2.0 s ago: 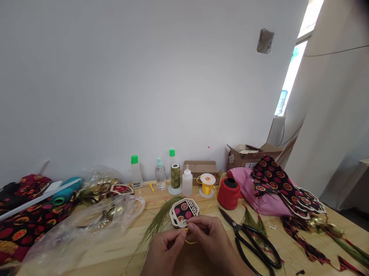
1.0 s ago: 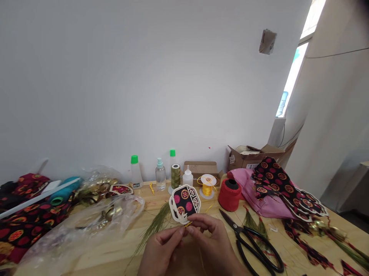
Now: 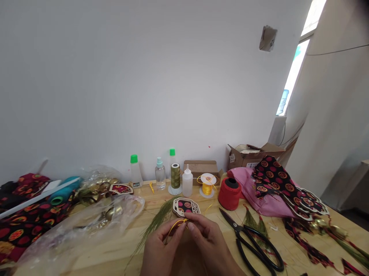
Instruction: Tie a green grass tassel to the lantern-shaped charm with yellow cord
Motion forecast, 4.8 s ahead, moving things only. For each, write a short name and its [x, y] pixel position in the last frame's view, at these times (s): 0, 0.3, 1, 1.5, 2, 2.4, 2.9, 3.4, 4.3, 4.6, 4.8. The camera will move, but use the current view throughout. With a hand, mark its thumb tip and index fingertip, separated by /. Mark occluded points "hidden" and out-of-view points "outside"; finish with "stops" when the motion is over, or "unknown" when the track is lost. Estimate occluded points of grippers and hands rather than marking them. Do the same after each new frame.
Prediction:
lantern-shaped charm: [186, 208] [185, 205] [189, 214] [189, 216] [188, 220] [189, 224] [186, 222] [190, 201] [189, 202] [189, 205] [187, 206]
length of yellow cord: [182, 221] [184, 224] [187, 230] [189, 232] [190, 236] [191, 243] [189, 231] [193, 226] [193, 228] stops
left hand: [185, 225]/[187, 220] [187, 227]/[190, 221] [188, 225]/[188, 248] [187, 224]/[190, 240] [187, 234]/[189, 244] [190, 242]/[194, 252] [188, 234]/[193, 233] [193, 230]/[192, 226] [194, 227]/[197, 221] [194, 228]/[198, 233] [194, 230]/[198, 236]
right hand: [190, 225]/[185, 215] [191, 221]/[185, 216] [192, 218]/[191, 218] [187, 236]/[190, 217] [194, 230]/[196, 228] [197, 240]/[200, 253] [193, 215]/[199, 246] [201, 210]/[205, 228] [200, 210]/[202, 226] [199, 211]/[202, 228] [197, 212]/[202, 229]

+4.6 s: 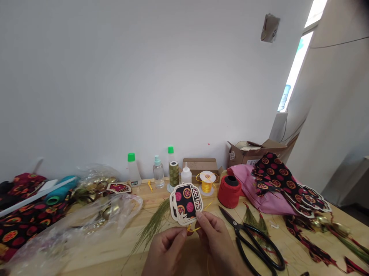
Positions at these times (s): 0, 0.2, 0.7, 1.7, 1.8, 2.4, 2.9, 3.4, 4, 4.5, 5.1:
lantern-shaped charm: [186, 204] [185, 205] [187, 203] [187, 215] [187, 215] [193, 216] [198, 228] [199, 244] [203, 248] [202, 247] [196, 219]
left hand: [191, 228]/[196, 232] [191, 230]/[196, 236] [190, 226]/[193, 222] [191, 232]/[194, 228] [192, 235]/[195, 230] [191, 234]/[193, 236] [192, 234]/[192, 242] [191, 233]/[192, 234] [191, 231]/[195, 236] [191, 233]/[193, 236] [189, 232]/[188, 242]
right hand: [196, 211]/[200, 228] [195, 211]/[200, 229] [197, 211]/[197, 226] [192, 226]/[189, 237] [191, 226]/[188, 235] [190, 223]/[188, 234] [194, 220]/[198, 235] [191, 224]/[189, 232] [194, 222]/[192, 231] [194, 222]/[187, 237] [190, 237]/[183, 235]

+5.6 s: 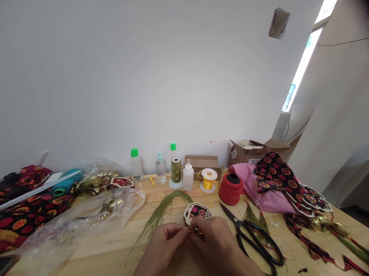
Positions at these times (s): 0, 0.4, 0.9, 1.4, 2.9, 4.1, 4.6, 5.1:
left hand: [191, 228]/[193, 237] [185, 228]/[189, 232] [186, 227]/[183, 215] [191, 234]/[186, 214] [190, 229]/[185, 215] [189, 229]/[185, 217] [188, 235]/[189, 234] [189, 234]/[194, 240]

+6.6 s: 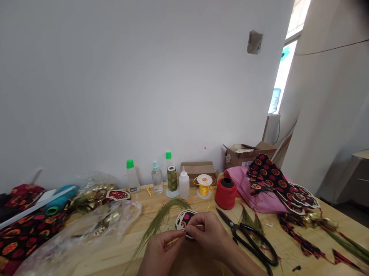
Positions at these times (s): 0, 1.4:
left hand: [186, 237]/[190, 233] [185, 238]/[187, 243]

